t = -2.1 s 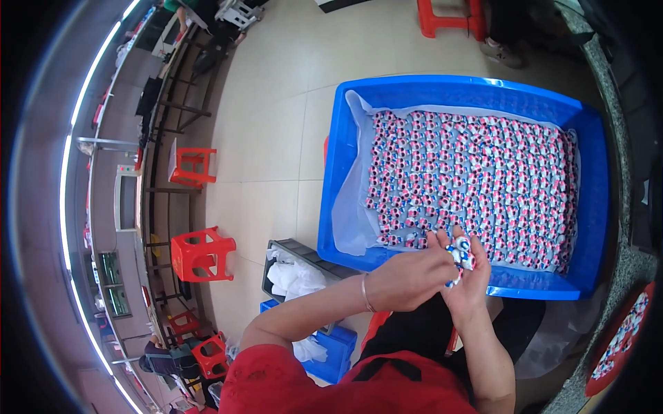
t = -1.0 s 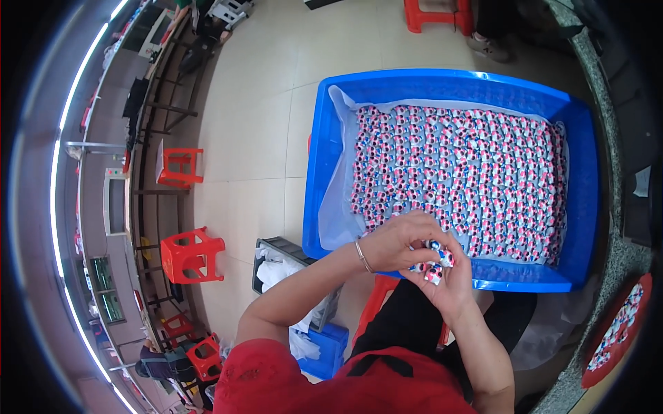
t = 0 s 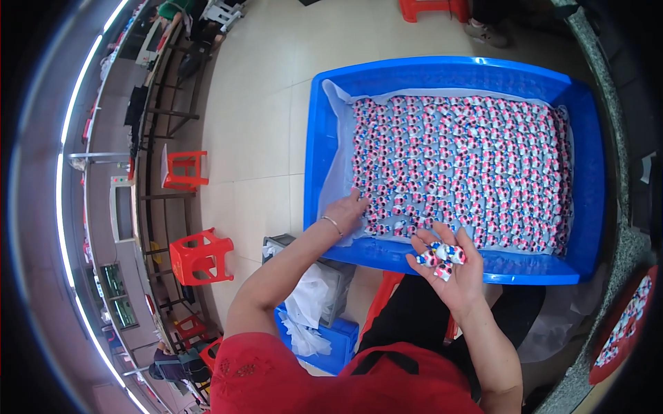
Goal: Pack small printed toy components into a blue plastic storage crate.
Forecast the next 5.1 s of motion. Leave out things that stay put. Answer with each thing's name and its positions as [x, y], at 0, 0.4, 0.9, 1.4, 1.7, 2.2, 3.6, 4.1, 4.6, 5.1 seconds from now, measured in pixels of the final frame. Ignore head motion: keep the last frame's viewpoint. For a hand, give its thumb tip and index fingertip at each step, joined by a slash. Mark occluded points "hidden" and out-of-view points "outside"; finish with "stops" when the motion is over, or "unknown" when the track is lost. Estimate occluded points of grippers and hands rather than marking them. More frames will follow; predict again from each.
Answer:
handful of small printed toy figures: [441, 259] [446, 245] [449, 245] [448, 240] [452, 243] hidden [426, 243] [425, 244] [428, 243] [431, 240]
left hand: [361, 216]/[364, 205] [441, 279]/[438, 266] [442, 271]/[446, 259] [356, 228]/[360, 224] [355, 230]/[361, 227] [441, 241]/[453, 230] [362, 123]/[361, 114] [353, 118]/[352, 114] [355, 117]/[357, 114] [355, 112]/[356, 111]
right hand: [463, 227]/[438, 225] [464, 225]/[440, 217] [466, 225]/[447, 218] [474, 218]/[456, 212] [473, 218]/[456, 213] [455, 212]/[428, 205] [449, 214]/[422, 219] [448, 218]/[418, 225] [451, 219]/[422, 224] [456, 214]/[427, 219]

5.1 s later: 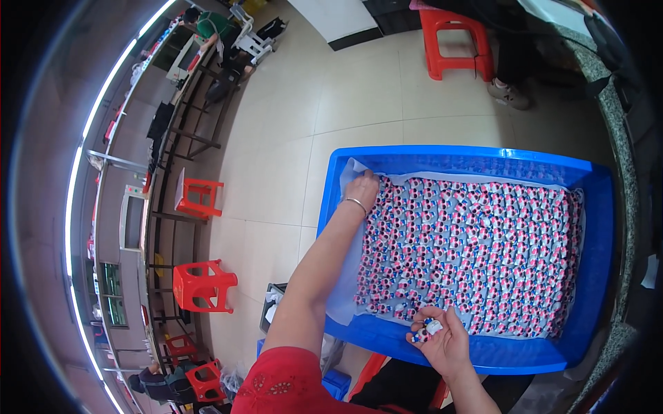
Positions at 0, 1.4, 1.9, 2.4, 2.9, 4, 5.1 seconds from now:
handful of small printed toy figures: [426, 330] [426, 315] [440, 311] [419, 322] [421, 328] [381, 209] hidden
left hand: [369, 185]/[371, 183] [422, 301]/[428, 289] [438, 316]/[448, 305] [376, 199]/[381, 187] [370, 200]/[372, 196] [384, 213]/[389, 202] [360, 203]/[353, 202]
right hand: [454, 306]/[425, 311] [466, 296]/[437, 283] [460, 293]/[436, 282] [454, 298]/[426, 291] [451, 303]/[423, 298] [460, 300]/[434, 286] [420, 325]/[415, 309]

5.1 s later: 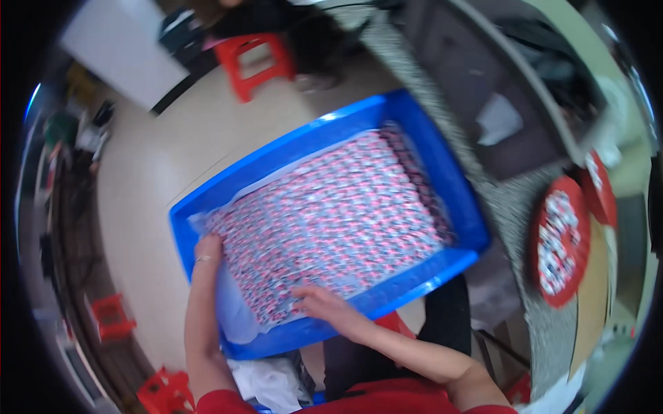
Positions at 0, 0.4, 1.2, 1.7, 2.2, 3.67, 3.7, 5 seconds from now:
handful of small printed toy figures: [554, 264] [554, 264] [564, 246] [572, 243] [579, 240] [351, 315] stops
left hand: [222, 240]/[218, 242] [351, 265]/[355, 260] [555, 258]/[570, 232] [586, 256]/[587, 249] [554, 305]/[561, 279] [231, 253]/[228, 247] stops
right hand: [306, 306]/[296, 296] [545, 298]/[573, 261] [573, 242]/[566, 222] [573, 222]/[564, 213] [580, 237]/[581, 222] [359, 282]/[344, 300] [359, 282]/[344, 300] [364, 286]/[349, 303]

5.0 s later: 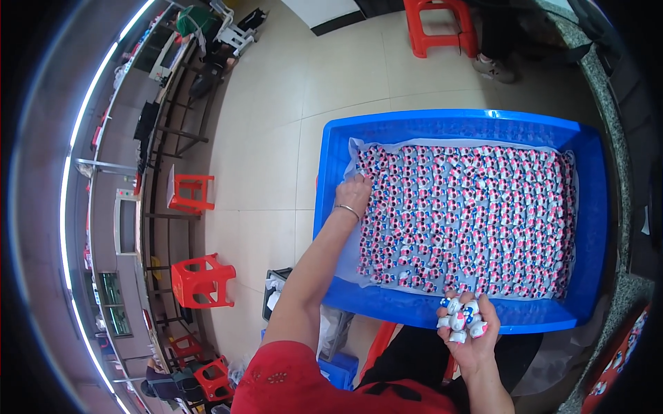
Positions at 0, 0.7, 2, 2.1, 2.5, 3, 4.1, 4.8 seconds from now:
handful of small printed toy figures: [462, 318] [458, 296] [451, 295] [447, 297] [457, 296] [453, 302] [462, 291] [457, 295]
small printed toy figure: hidden hidden [436, 281] [432, 285] [402, 236] hidden hidden hidden
left hand: [362, 188]/[363, 186] [447, 302]/[453, 288] [439, 289]/[445, 272] [439, 294]/[443, 279] [400, 224]/[412, 223] [360, 206]/[364, 198] [430, 283]/[434, 274] [366, 220]/[371, 211]
right hand: [487, 293]/[466, 302] [469, 268]/[451, 268] [468, 266]/[442, 267] [466, 269]/[439, 268] [481, 270]/[458, 271] [476, 277]/[454, 279] [487, 271]/[465, 264] [480, 273]/[458, 270]

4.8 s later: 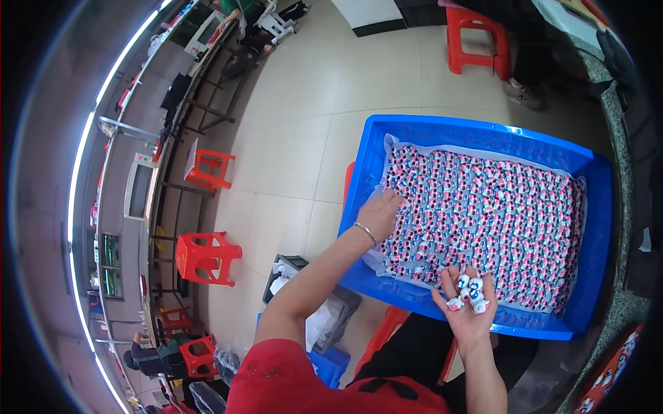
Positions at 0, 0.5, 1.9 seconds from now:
handful of small printed toy figures: [468, 293] [470, 292] [481, 291]
left hand: [391, 214]/[398, 206] [384, 206]/[384, 206] [385, 223]/[386, 220]

